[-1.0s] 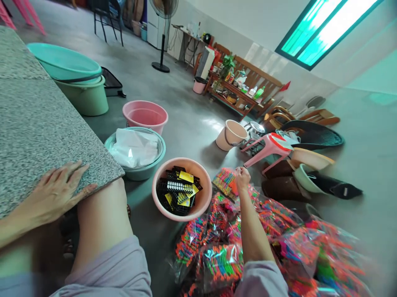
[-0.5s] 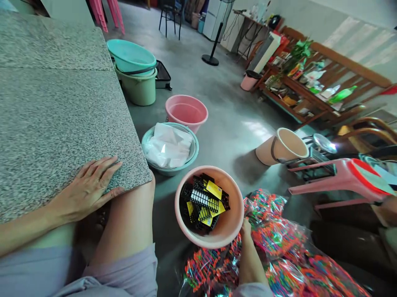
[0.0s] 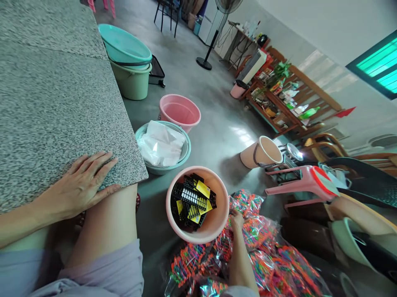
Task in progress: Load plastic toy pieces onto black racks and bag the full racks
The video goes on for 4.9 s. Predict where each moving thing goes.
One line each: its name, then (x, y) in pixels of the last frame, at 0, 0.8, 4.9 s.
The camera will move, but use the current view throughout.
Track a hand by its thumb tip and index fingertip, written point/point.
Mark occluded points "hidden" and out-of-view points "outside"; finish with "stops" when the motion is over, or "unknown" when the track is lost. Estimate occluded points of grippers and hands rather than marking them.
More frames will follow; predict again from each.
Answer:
black plastic rack: hidden (150, 158) outside
left hand: (115, 186)/(116, 161) (73, 178)/(97, 149) unknown
right hand: (231, 201)/(234, 198) (163, 188)/(158, 170) (21, 113)/(38, 105)

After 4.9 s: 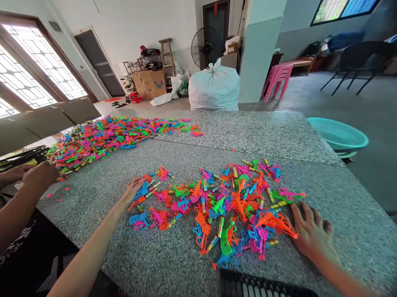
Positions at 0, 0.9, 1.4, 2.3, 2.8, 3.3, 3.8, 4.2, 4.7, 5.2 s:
black plastic rack: (267, 288) (267, 288) (267, 288) (267, 288) (267, 288) (267, 288) (267, 288) outside outside outside
pile of colorful toy pieces: (223, 206) (224, 204) (255, 204) stops
pink and blue toy gun: hidden hidden hidden hidden hidden hidden hidden (285, 277) (285, 277) (266, 292)
left hand: (149, 182)/(147, 177) (193, 229)/(185, 208) (247, 221)/(232, 197) outside outside outside outside outside outside outside
right hand: (288, 217)/(290, 206) (263, 167)/(265, 165) (335, 251)/(320, 235) outside outside outside outside/(304, 291) outside/(301, 282) (320, 296)/(302, 289) outside

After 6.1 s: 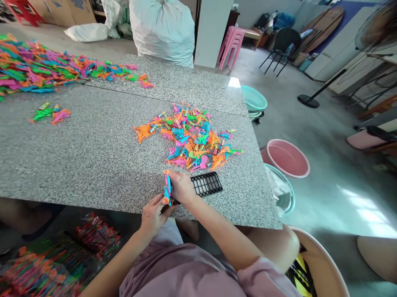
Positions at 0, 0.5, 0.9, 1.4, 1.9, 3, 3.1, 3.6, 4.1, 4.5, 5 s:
orange toy gun: hidden hidden (203, 175) (204, 183) (179, 199) stops
blue and orange toy gun: hidden hidden hidden hidden hidden hidden hidden hidden (189, 177) (166, 176) (167, 184)
left hand: (175, 204)/(171, 205) (176, 205)/(172, 203) (178, 204)/(172, 201) (178, 206)/(173, 200) (174, 205)/(174, 200) (177, 200)/(180, 190) (176, 199)/(179, 190) (175, 200)/(177, 192) (173, 201)/(173, 191) (172, 201)/(174, 187) (171, 202)/(178, 188)
right hand: (170, 185)/(165, 178) (226, 159)/(217, 152) (208, 174)/(200, 163) (197, 183)/(198, 180) (179, 203)/(178, 200) (234, 152)/(224, 146) (228, 147)/(221, 146) (225, 148)/(218, 148) (181, 179)/(178, 176) (169, 180)/(167, 177) (178, 183)/(172, 178)

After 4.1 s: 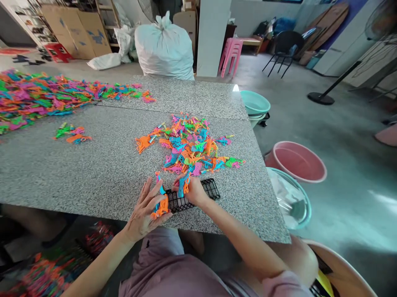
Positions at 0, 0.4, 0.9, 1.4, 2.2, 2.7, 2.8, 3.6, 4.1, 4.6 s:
blue and orange toy gun: (184, 184) (162, 183) (162, 192) (163, 189) (163, 189) hidden hidden hidden hidden hidden
blue toy gun with orange tip: hidden hidden hidden hidden (175, 204) (164, 205) (166, 203) (166, 203) hidden hidden
green and pink toy gun: (232, 163) (232, 163) (232, 163) (232, 163) (232, 163) (232, 163) (232, 163) (240, 168) (202, 194) (165, 188)
left hand: (168, 209)/(167, 198) (166, 208)/(166, 194) (164, 210)/(168, 196) (163, 212)/(168, 195) (165, 212)/(168, 196) (166, 210)/(171, 194) (165, 210)/(171, 195) (162, 209)/(170, 196) (160, 215)/(164, 202) (160, 214)/(164, 203)
right hand: (177, 186)/(174, 183) (166, 187)/(164, 185) (174, 190)/(169, 186) (223, 157)/(219, 159) (172, 213)/(173, 208) (172, 216)/(168, 202) (204, 188)/(197, 179) (231, 172)/(237, 174) (188, 195)/(194, 193) (169, 191)/(164, 184)

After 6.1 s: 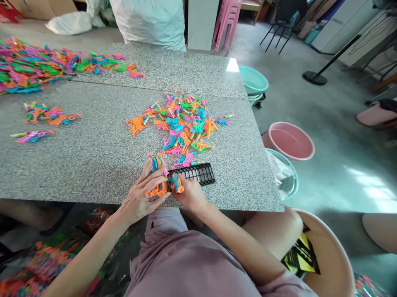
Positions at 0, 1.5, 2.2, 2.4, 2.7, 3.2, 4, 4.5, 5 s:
blue and orange toy pistol: (177, 183) (165, 185) hidden hidden hidden hidden hidden hidden hidden
pink and blue toy pistol: hidden (178, 169) (169, 169) (168, 169) (168, 169) (168, 169) (168, 169) hidden hidden
green and orange toy gun: hidden (202, 144) (202, 144) (202, 144) (202, 144) (215, 147) (180, 184) (168, 186) (168, 186)
left hand: (167, 191)/(168, 181) (160, 195)/(169, 184) (167, 196)/(170, 185) stops
right hand: (173, 189)/(174, 183) (170, 178)/(167, 174) (166, 176)/(162, 167) (194, 156)/(187, 145) (194, 158)/(191, 157) (221, 158)/(217, 152) (175, 192)/(173, 190) (186, 181)/(179, 178) (204, 147)/(202, 141)

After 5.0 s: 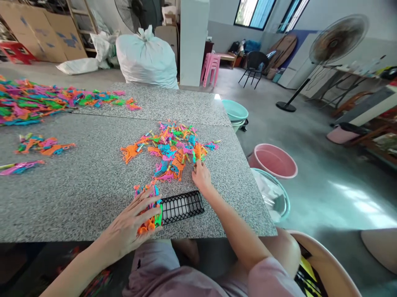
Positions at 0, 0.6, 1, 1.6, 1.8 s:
green toy gun: (195, 158) (163, 198) (160, 199) stops
orange and blue toy gun: hidden hidden hidden (195, 171) (185, 206)
right hand: (195, 172)/(194, 166) (165, 204)/(160, 200) (163, 200)/(158, 199) (190, 180)/(187, 181) (170, 219)/(171, 219)

